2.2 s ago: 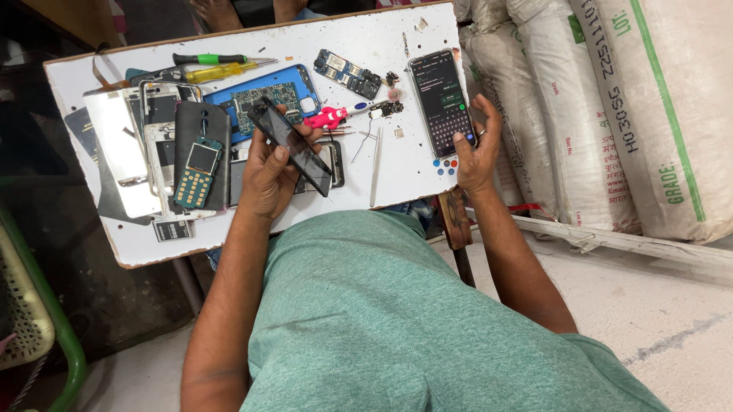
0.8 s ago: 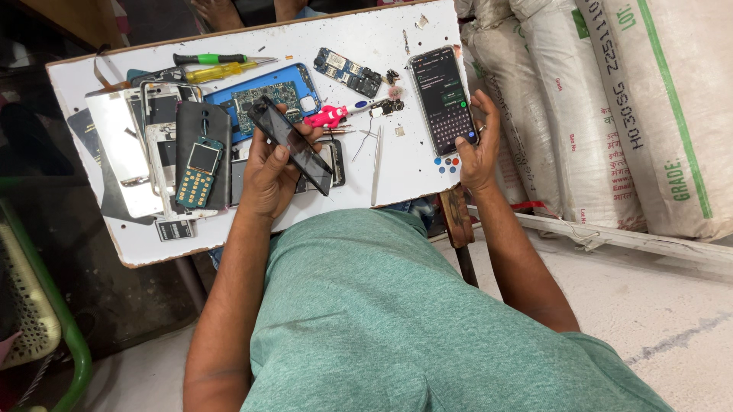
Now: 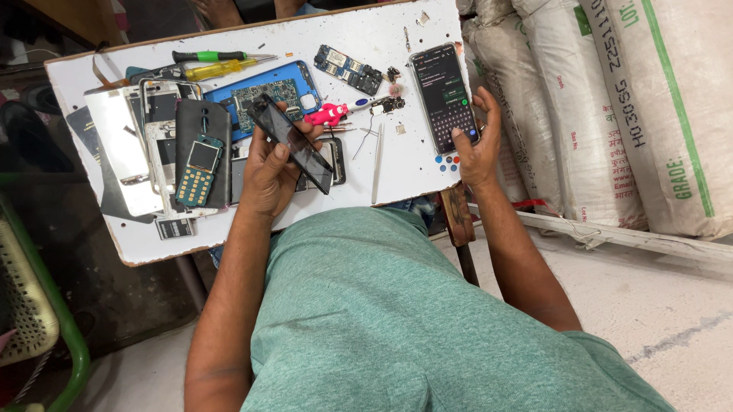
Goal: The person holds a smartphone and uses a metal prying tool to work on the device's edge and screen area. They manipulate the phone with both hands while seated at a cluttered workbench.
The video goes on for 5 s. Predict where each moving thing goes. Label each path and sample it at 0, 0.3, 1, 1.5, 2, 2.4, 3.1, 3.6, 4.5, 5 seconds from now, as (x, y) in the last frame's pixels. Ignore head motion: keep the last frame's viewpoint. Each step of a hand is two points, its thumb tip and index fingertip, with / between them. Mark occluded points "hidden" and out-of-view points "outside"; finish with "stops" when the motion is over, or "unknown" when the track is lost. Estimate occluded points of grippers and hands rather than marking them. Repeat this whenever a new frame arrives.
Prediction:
black smartphone with cracked screen: (292, 143) (292, 142) (292, 143) (292, 143) (292, 144) (292, 143) (294, 144) (297, 145) (319, 152) (329, 152)
left hand: (286, 146)/(281, 105) (285, 145)/(281, 105) (287, 146)/(282, 105) (286, 146)/(281, 105) (286, 146)/(281, 105) (286, 146)/(281, 105) (286, 147)/(282, 106) (290, 149)/(286, 111) (312, 145)/(305, 116) (318, 149)/(315, 119)
right hand: (457, 130)/(484, 91) (462, 131)/(485, 92) (469, 137)/(462, 125) (478, 133)/(473, 125) (479, 130)/(478, 116) (469, 127)/(477, 106) (449, 139)/(456, 113) (455, 139)/(476, 102) (474, 137)/(496, 93) (469, 132)/(501, 99)

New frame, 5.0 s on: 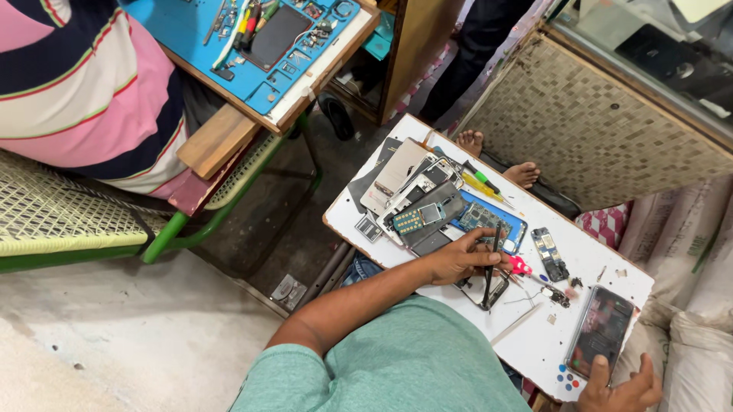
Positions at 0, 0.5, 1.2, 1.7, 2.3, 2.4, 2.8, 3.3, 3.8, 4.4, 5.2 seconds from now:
black smartphone with cracked screen: (493, 263) (493, 265) (487, 254) (489, 245) (488, 237) (490, 237) (504, 253) (491, 267) (487, 274) (488, 278) (476, 251)
smartphone in clear case: (601, 332) (602, 332) (611, 319) (620, 313) (632, 322) stops
long metal tweezers: (517, 324) (517, 324) (517, 324) (517, 324) (514, 314) (557, 320) (613, 305) (621, 262) (598, 261) (582, 261) (584, 279)
left hand: (494, 255)/(502, 237) (496, 257)/(503, 240) (488, 254)/(499, 229) (487, 234)/(501, 224) (477, 211)/(512, 235) (479, 213)/(512, 234) (495, 240)/(520, 243) (478, 231)/(522, 258) (478, 240)/(517, 267) (487, 257)/(514, 264) (482, 242)/(499, 230)
right hand: (595, 355)/(643, 360) (568, 348)/(624, 353) (573, 336)/(628, 341) (560, 324)/(591, 311) (542, 319)/(541, 313) (561, 319)/(567, 316) (585, 308)/(597, 298) (579, 250)/(591, 249) (562, 255)/(570, 253) (544, 259)/(541, 256) (549, 298)/(556, 298)

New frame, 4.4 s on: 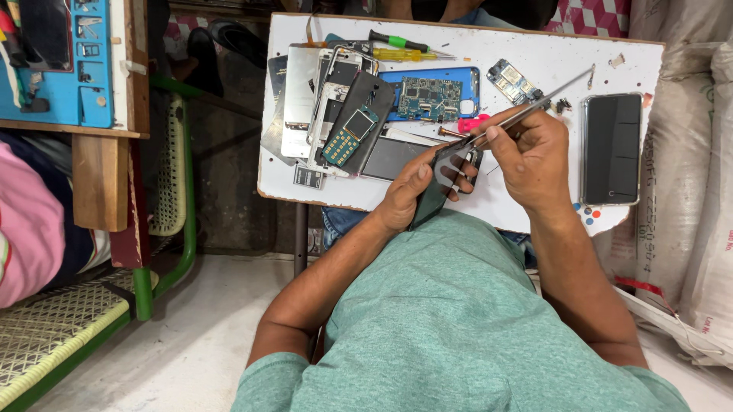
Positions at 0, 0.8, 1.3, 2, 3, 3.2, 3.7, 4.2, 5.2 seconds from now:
black smartphone with cracked screen: (441, 183) (424, 155) (414, 151) (405, 144) (406, 141) (417, 142) stops
long metal tweezers: (529, 109) (547, 121) (556, 127) (538, 122) stops
small thin metal prying blade: (512, 155) (512, 155) (512, 155) (515, 166) (541, 186) (486, 158) (505, 174) (471, 184) (469, 179)
left hand: (423, 167)/(465, 147) (416, 147)/(435, 118) (400, 137)/(426, 104) (376, 126)/(416, 100) (387, 137)/(407, 94) (402, 143)/(413, 97) (414, 143)/(407, 101) (426, 148)/(407, 106) (431, 151)/(406, 111)
right hand: (490, 127)/(485, 126) (523, 158)/(532, 152) (548, 154)/(559, 137) (518, 187)/(517, 173) (536, 196)/(544, 189) (492, 171)/(498, 159) (509, 182)/(508, 172) (468, 189)/(475, 182) (468, 181)/(474, 184)

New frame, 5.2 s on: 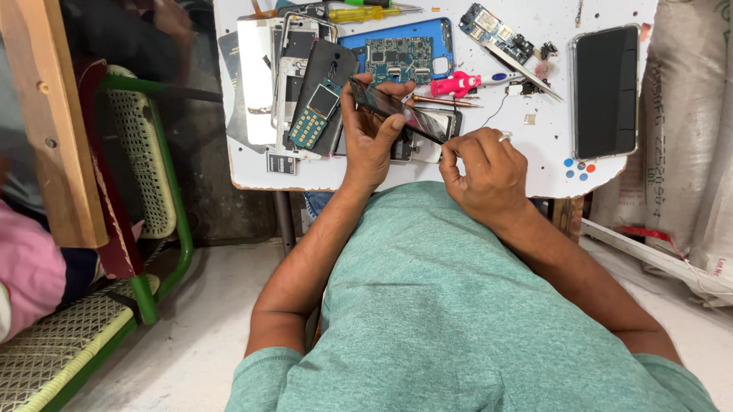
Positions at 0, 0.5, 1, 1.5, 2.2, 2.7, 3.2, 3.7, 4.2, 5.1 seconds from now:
black smartphone with cracked screen: (399, 111) (399, 111) (398, 113) (400, 112) (402, 110) (395, 120) (391, 137) (398, 156) stops
small thin metal prying blade: (443, 144) (442, 145) (441, 146) (441, 146) (442, 144) (449, 149) (455, 151) (445, 152) (463, 153) (467, 159)
wooden plank: (55, 120) (55, 120) (55, 120) (55, 120) (55, 120) (55, 120) (55, 120) (55, 120) (55, 120) outside
left hand: (403, 116)/(372, 75) (400, 119)/(368, 76) (400, 120)/(367, 77) (401, 119)/(369, 78) (405, 115)/(371, 77) (413, 127)/(375, 82) (378, 152)/(350, 90) (250, 129)/(206, 114) (291, 123)/(245, 100) unknown
right hand: (448, 146)/(454, 148) (444, 147)/(452, 149) (444, 149)/(453, 154) (444, 150)/(453, 156) (444, 148)/(456, 157) (449, 148)/(460, 156) (452, 153)/(465, 154) (445, 159)/(456, 159) (462, 159)/(472, 157) (465, 165)/(474, 162)

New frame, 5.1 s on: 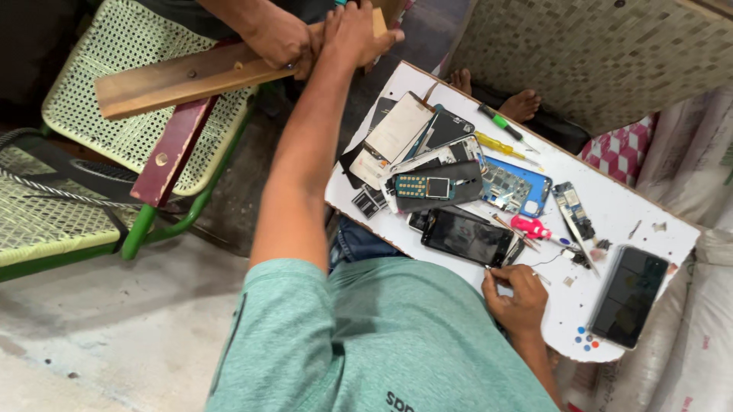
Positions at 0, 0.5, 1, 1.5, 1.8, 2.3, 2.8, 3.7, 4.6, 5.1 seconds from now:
black smartphone with cracked screen: (467, 238) (467, 238) (467, 238) (467, 238) (467, 238) (467, 238) (467, 238) (467, 238) (495, 234) (497, 231)
small thin metal prying blade: (488, 268) (487, 264) (491, 264) (492, 264) (493, 261) (490, 260) (490, 253) hidden (508, 267) (507, 260)
wooden plank: (257, 84) (251, 89) (249, 117) (235, 135) (226, 138) (225, 133) (225, 142) (180, 135) (187, 145) (187, 145)
right hand: (487, 271)/(497, 272) (488, 269)/(497, 270) (491, 269)/(501, 272) (491, 269)/(501, 271) (491, 267)/(502, 269) (488, 265)/(498, 267) (491, 260)/(499, 260) (507, 252)/(513, 253) (509, 267)/(520, 273) (506, 258)/(518, 269)

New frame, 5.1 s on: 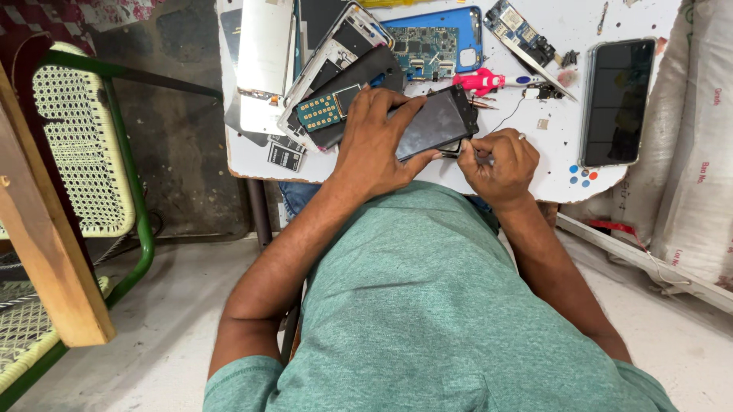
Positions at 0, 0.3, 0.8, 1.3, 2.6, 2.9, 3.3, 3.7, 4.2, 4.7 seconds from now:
black smartphone with cracked screen: (426, 124) (430, 120) (442, 108) (457, 103) (381, 109) (381, 101) (395, 117) (394, 117) (414, 96) (426, 107)
long metal tweezers: (538, 69) (538, 69) (538, 69) (538, 69) (540, 76) (533, 64) (533, 64) (548, 72) (504, 105) (508, 111)
small thin metal prying blade: (465, 140) (466, 134) (475, 131) (481, 137) (508, 134) stops
left hand: (435, 156)/(420, 98) (436, 154)/(418, 90) (443, 147)/(438, 81) (450, 148)/(442, 72) (398, 146)/(379, 89) (394, 135)/(378, 89) (409, 152)/(395, 101) (409, 150)/(400, 109) (434, 140)/(391, 86) (438, 147)/(397, 77)
right hand: (461, 140)/(478, 146) (463, 140)/(479, 138) (477, 135)/(478, 138) (486, 124)/(489, 129) (543, 97)/(550, 82) (530, 123)/(538, 108) (540, 77)/(544, 56) (548, 92)/(555, 70) (491, 117)/(481, 111) (472, 116)/(472, 116)

